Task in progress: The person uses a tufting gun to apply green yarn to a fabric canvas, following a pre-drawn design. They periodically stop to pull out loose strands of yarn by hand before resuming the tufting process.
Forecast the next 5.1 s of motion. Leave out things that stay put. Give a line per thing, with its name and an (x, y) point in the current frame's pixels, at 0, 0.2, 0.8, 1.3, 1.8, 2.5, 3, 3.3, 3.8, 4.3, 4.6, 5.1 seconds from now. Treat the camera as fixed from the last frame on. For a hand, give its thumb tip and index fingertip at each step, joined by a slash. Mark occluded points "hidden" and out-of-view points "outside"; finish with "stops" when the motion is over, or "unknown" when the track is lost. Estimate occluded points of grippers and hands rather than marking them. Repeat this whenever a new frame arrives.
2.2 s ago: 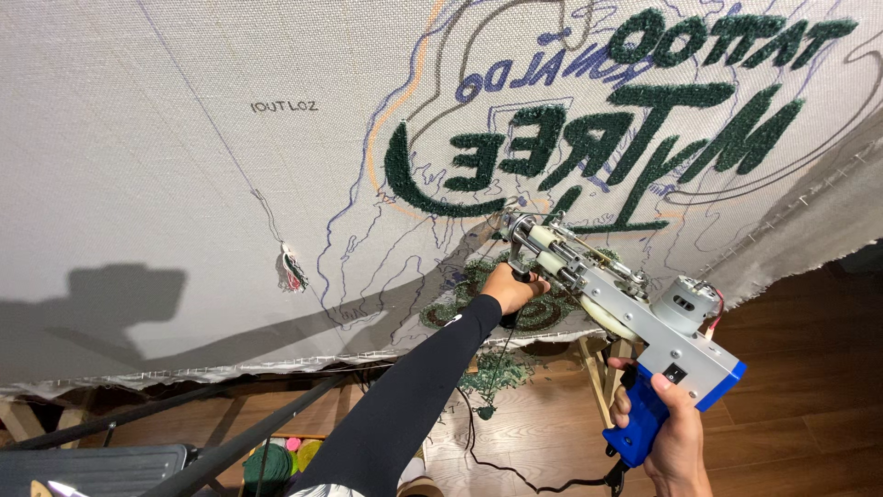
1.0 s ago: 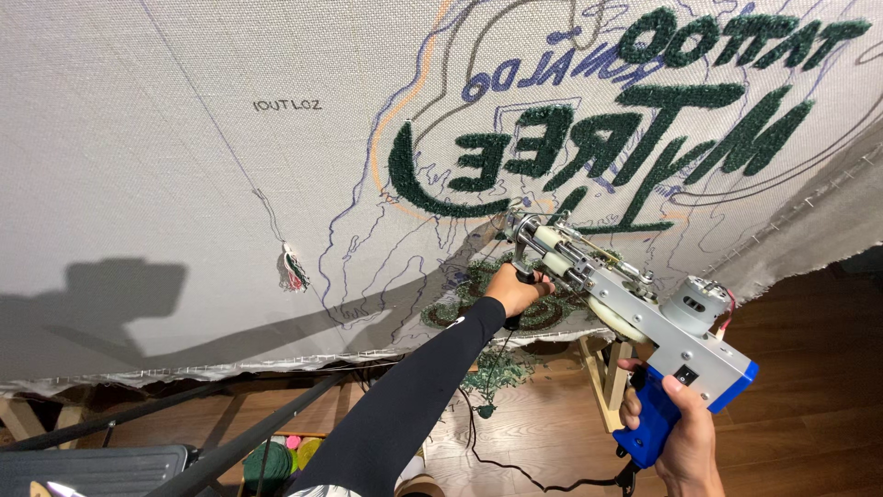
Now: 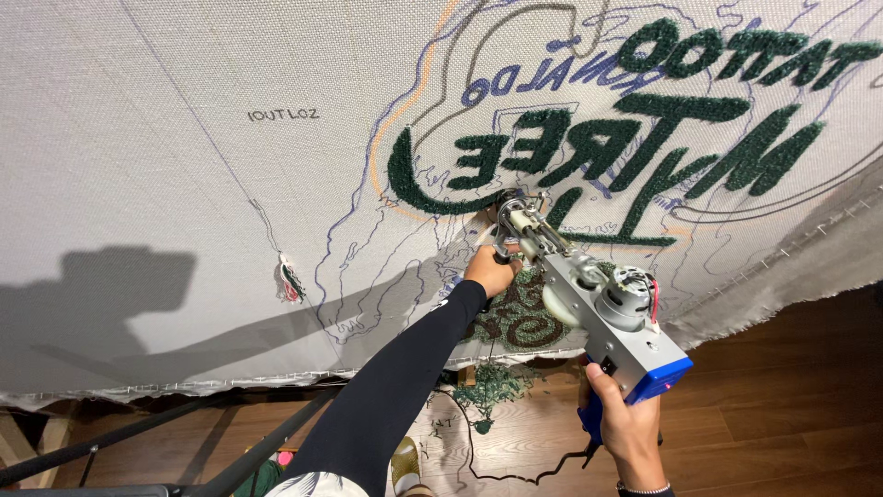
silver and blue tufting gun: (599, 318) (603, 318) (620, 319) (672, 350) (649, 343) (638, 329) (623, 322) (608, 316) (606, 314) (619, 319) (646, 336) (658, 348)
left hand: (519, 265)/(520, 252) (520, 261)/(523, 247) (533, 263)/(525, 248) (566, 281)/(561, 283) (553, 294)/(542, 298) (544, 291)/(534, 297) (534, 275)/(526, 280) (517, 266)/(524, 256) (517, 254)/(521, 247) (528, 259)/(528, 243) (551, 276)/(551, 271) (562, 289)/(564, 288)
right hand: (593, 367)/(590, 366) (597, 365)/(592, 365) (622, 374)/(611, 357) (707, 428)/(650, 396) (678, 416)/(629, 395) (664, 393)/(623, 377) (628, 374)/(619, 355) (604, 363)/(602, 348) (599, 359)/(589, 359) (619, 369)/(608, 351) (676, 402)/(628, 379) (691, 419)/(637, 393)

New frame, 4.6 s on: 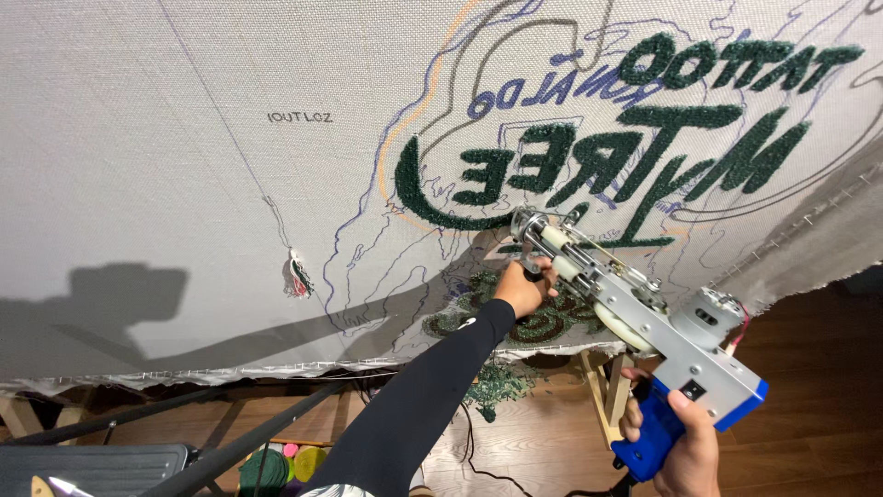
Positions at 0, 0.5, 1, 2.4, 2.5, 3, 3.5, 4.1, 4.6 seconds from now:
silver and blue tufting gun: (648, 331) (660, 343) (649, 335) (610, 311) (608, 310) (617, 306) (646, 330) (661, 346) (648, 337)
left hand: (554, 274)/(554, 269) (565, 286)/(568, 285) (554, 290)/(553, 295) (529, 260)/(530, 253) (528, 260)/(529, 252) (533, 251)/(531, 242) (554, 271)/(551, 263) (563, 288)/(560, 292) (554, 294)/(546, 304)
right hand: (677, 394)/(631, 372) (692, 410)/(640, 387) (676, 398)/(626, 380) (604, 356)/(597, 355) (603, 356)/(596, 355) (612, 353)/(601, 352) (670, 392)/(644, 363) (686, 411)/(641, 387) (675, 402)/(629, 384)

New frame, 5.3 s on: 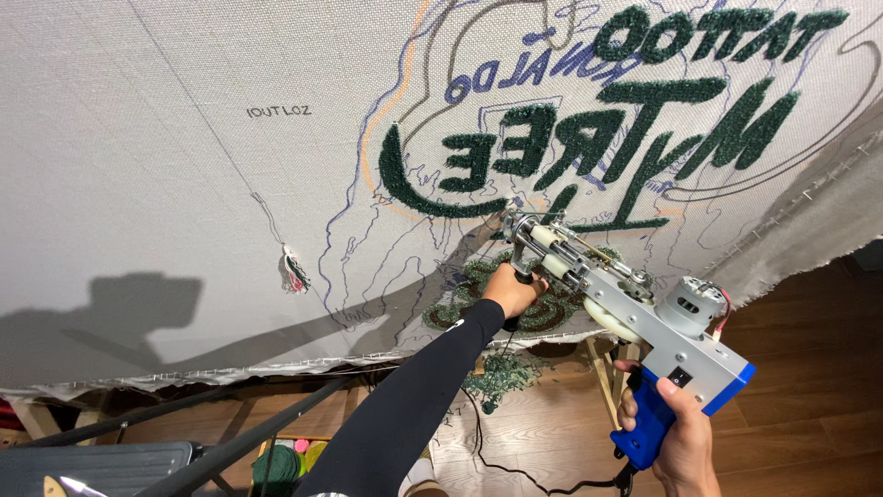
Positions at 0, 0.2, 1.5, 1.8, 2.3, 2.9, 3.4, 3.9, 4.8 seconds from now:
silver and blue tufting gun: (639, 319) (637, 317) (611, 304) (609, 304) (612, 302) (628, 305) (682, 330) (666, 335) (643, 316)
left hand: (545, 284)/(532, 293) (543, 281)/(533, 290) (530, 260)/(518, 264) (525, 258)/(527, 250) (523, 249)/(525, 236) (535, 251)/(532, 236) (573, 275)/(567, 281) (564, 286)/(557, 293) (548, 277)/(541, 282)
right hand: (664, 380)/(622, 365) (662, 377)/(619, 363) (608, 349)/(599, 336) (606, 350)/(598, 340) (607, 347)/(596, 341) (634, 355)/(614, 337) (717, 406)/(657, 377) (699, 406)/(646, 383) (667, 375)/(624, 362)

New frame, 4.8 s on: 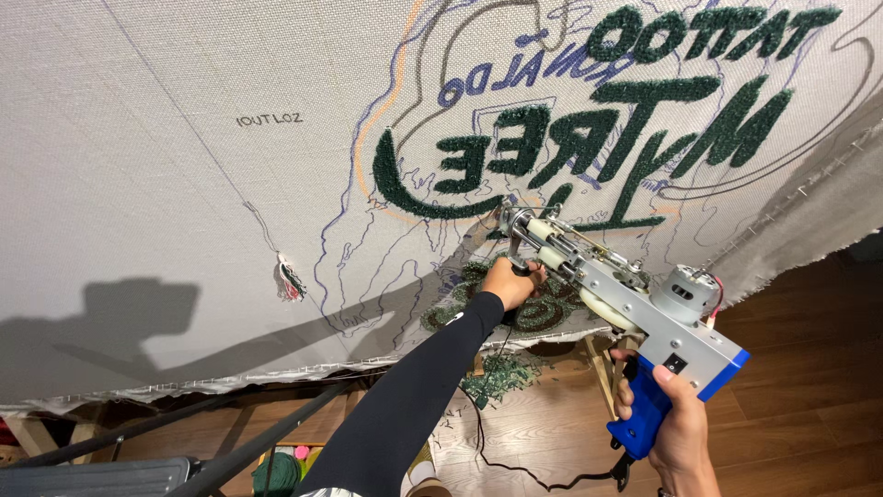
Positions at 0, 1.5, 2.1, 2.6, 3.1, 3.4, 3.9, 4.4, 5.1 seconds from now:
silver and blue tufting gun: (636, 311) (602, 295) (611, 293) (651, 321) (652, 328) (644, 320) (631, 306) (603, 297) (609, 293)
left hand: (542, 275)/(535, 280) (516, 253)/(523, 245) (520, 248)/(520, 238) (551, 270)/(551, 267) (554, 281)/(553, 280) (546, 282)/(546, 285) (539, 269)/(537, 268) (525, 252)/(525, 249) (529, 244)/(527, 235)
right hand: (660, 367)/(618, 356) (603, 343)/(590, 343) (610, 341)/(588, 340) (682, 390)/(634, 367) (684, 398)/(632, 378) (672, 385)/(621, 369) (653, 363)/(611, 351) (601, 344)/(597, 329) (605, 343)/(594, 340)

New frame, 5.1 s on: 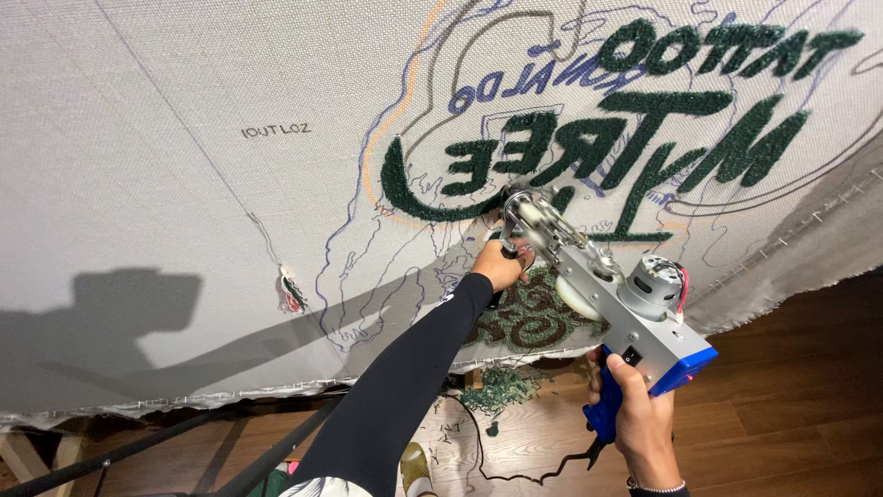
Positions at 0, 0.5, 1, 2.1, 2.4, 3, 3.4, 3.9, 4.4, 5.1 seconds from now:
silver and blue tufting gun: (615, 306) (643, 315) (681, 348) (636, 313) (619, 306) (620, 306) (624, 307) (674, 336) (701, 352) (719, 358)
left hand: (535, 254)/(532, 244) (545, 271)/(544, 255) (573, 287)/(574, 283) (545, 275)/(544, 272) (534, 266)/(536, 259) (534, 262)/(534, 257) (538, 259)/(536, 254) (564, 281)/(562, 279) (512, 229)/(519, 231) (523, 246)/(526, 247)
right hand: (613, 358)/(601, 354) (667, 382)/(626, 363) (717, 427)/(658, 397) (657, 373)/(628, 358) (625, 358)/(612, 345) (623, 357)/(602, 358) (631, 360)/(604, 353) (718, 411)/(654, 382) (741, 436)/(680, 395) (761, 441)/(721, 389)

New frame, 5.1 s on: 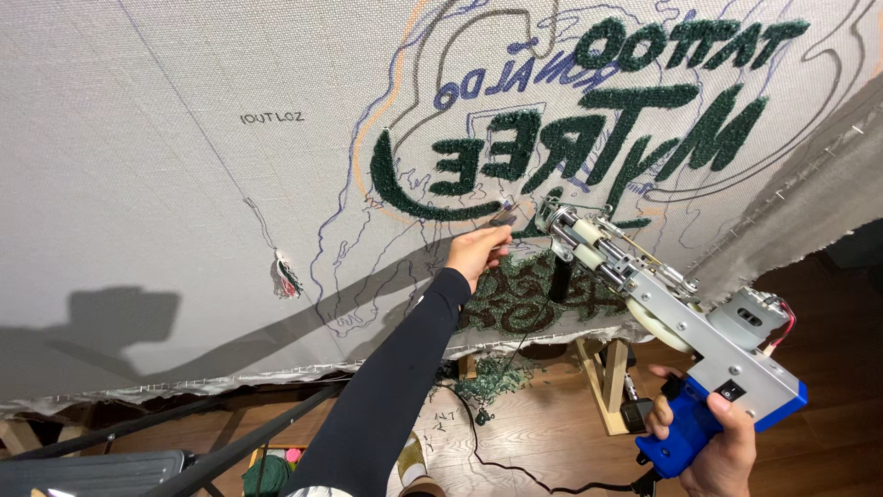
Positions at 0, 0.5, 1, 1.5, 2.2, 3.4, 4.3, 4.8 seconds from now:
silver and blue tufting gun: (682, 324) (684, 329) (674, 326) (666, 326) stops
loose green yarn strand: hidden hidden hidden hidden hidden (512, 234) (508, 216) (500, 237)
left hand: (504, 232)/(508, 233) (512, 231)/(514, 233) (500, 216)/(504, 219) (501, 225)/(505, 227) (496, 214)/(502, 216) (513, 239)/(508, 242) (501, 214)/(506, 218) (501, 248)/(485, 262)
right hand: (717, 394)/(686, 354) (725, 405)/(674, 371) (713, 400)/(671, 365) (702, 399)/(665, 369) (698, 399)/(657, 368) (700, 395)/(658, 365) (698, 394)/(667, 361) (700, 392)/(668, 360)

